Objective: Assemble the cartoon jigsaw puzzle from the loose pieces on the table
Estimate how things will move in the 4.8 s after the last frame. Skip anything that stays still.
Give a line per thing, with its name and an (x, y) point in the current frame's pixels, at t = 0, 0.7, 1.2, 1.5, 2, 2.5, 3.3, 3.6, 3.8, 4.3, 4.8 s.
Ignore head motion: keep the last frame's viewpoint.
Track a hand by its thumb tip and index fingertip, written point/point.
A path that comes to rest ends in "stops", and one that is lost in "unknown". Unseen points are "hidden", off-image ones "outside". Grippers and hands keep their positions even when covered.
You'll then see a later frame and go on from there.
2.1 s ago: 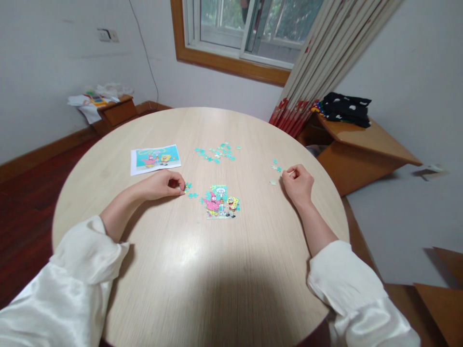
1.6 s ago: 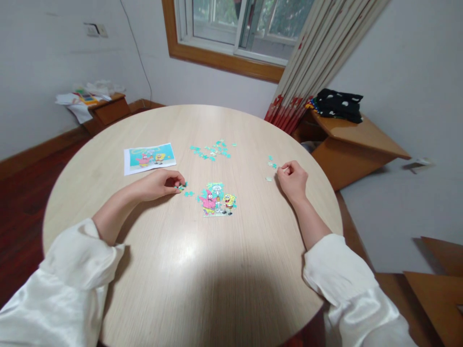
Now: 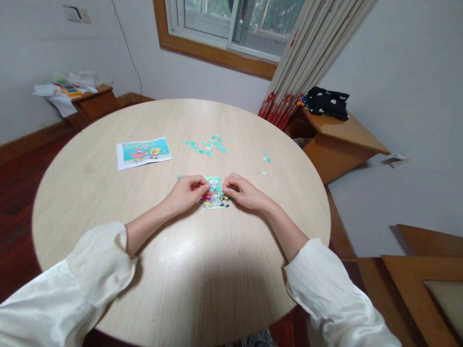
left hand: (214, 186)/(209, 194) (214, 190)/(210, 197) (213, 191)/(210, 197) (213, 191)/(212, 199) (209, 205)/(221, 207) (221, 219)/(227, 196) (181, 171)/(179, 181) (157, 167)/(155, 176) (166, 175)/(171, 171) (182, 183)/(170, 168) (181, 202)/(171, 183)
right hand: (222, 189)/(224, 195) (218, 194)/(220, 198) (218, 195)/(220, 194) (219, 195)/(222, 190) (223, 192)/(224, 188) (239, 177)/(241, 174) (242, 174)/(235, 172) (248, 171)/(241, 167) (249, 171)/(242, 165) (245, 182)/(237, 169) (219, 213)/(219, 191)

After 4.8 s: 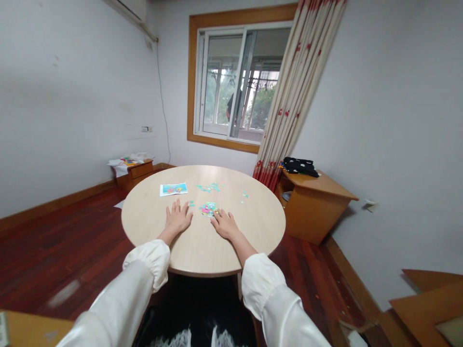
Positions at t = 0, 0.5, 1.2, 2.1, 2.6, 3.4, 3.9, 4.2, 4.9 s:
turquoise jigsaw piece: (192, 202) (192, 202) hidden (190, 203) (202, 201) (215, 202) (216, 204) (218, 205) (222, 209)
left hand: (191, 214)/(187, 204) (190, 215)/(186, 209) (193, 205)/(193, 202) (187, 206)/(189, 205) (204, 200)/(201, 199) (216, 202)/(214, 202) (214, 200)/(211, 201) (211, 198)/(208, 200) (212, 206)/(212, 206)
right hand: (212, 219)/(214, 209) (213, 220)/(216, 209) (217, 210)/(224, 200) (227, 201)/(228, 198) (224, 200)/(220, 200) (215, 203)/(212, 200) (217, 203)/(217, 203) (218, 204)/(219, 205) (222, 207)/(221, 206)

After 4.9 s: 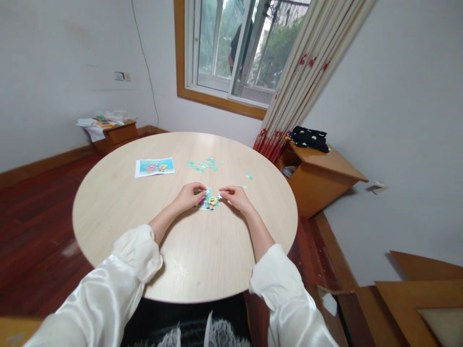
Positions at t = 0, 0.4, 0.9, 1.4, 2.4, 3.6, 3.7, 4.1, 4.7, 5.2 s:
turquoise jigsaw piece: (181, 193) (181, 193) (181, 193) (181, 193) (181, 193) (181, 193) (181, 193) (183, 193) (210, 192) (222, 192)
left hand: (206, 194)/(207, 193) (209, 202)/(212, 196) (210, 201)/(212, 198) (211, 202)/(212, 198) (210, 202)/(211, 198) (178, 181)/(177, 184) (181, 186)/(178, 186) (182, 195)/(180, 194) (212, 198)/(206, 195) (210, 193)/(205, 194)
right hand: (219, 195)/(218, 192) (220, 202)/(222, 201) (222, 199)/(220, 199) (221, 198)/(222, 198) (221, 200)/(220, 201) (225, 192)/(227, 194) (225, 192)/(226, 194) (226, 190)/(227, 192) (211, 196)/(209, 194) (222, 192)/(220, 191)

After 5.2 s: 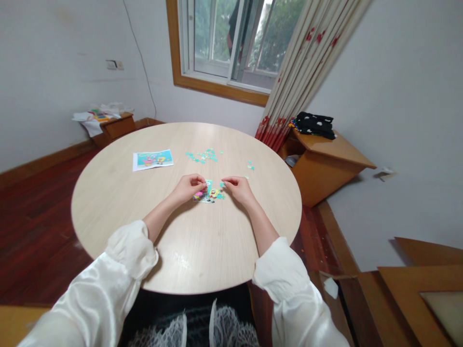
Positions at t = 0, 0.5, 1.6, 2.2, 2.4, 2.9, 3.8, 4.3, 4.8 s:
turquoise jigsaw piece: (222, 184) (223, 189) (220, 185) (219, 185) (220, 185) (222, 183) (220, 178) (215, 172) (209, 176)
left hand: (210, 186)/(205, 186) (211, 201)/(217, 194) (199, 182)/(203, 184) (203, 185)/(206, 185) (203, 186)/(207, 185) (203, 186)/(207, 185) (198, 179)/(202, 181) (199, 173)/(200, 174) (205, 178)/(206, 177)
right hand: (223, 183)/(220, 183) (223, 187)/(220, 186) (222, 187)/(219, 184) (220, 185)/(219, 185) (221, 183)/(220, 186) (224, 184)/(221, 181) (224, 179)/(221, 176) (216, 173)/(214, 171) (210, 177)/(210, 175)

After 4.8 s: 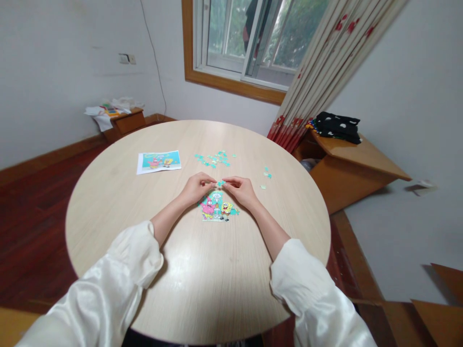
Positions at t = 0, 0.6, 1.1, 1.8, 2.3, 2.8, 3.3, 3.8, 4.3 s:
right hand: (222, 185)/(221, 182) (219, 189)/(220, 187) (219, 189)/(219, 186) (220, 184)/(223, 189) (221, 185)/(224, 191) (222, 183)/(224, 191) (221, 184)/(223, 190) stops

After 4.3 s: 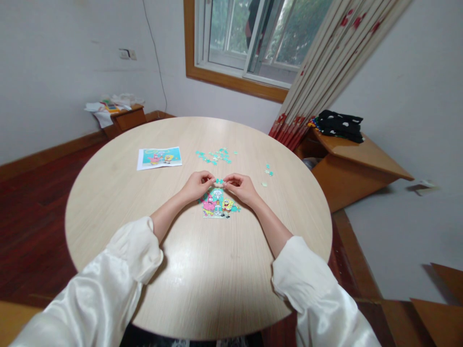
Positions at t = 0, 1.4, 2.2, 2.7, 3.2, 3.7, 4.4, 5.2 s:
turquoise jigsaw piece: (219, 181) (220, 185) (232, 190) (231, 191) (230, 192) (231, 192) stops
right hand: (221, 185)/(223, 183) (223, 184)/(225, 185) (233, 189)/(234, 188) (232, 190)/(234, 189) (231, 190)/(233, 190) (231, 191)/(234, 189) (232, 191)/(233, 190) (232, 189)/(230, 186)

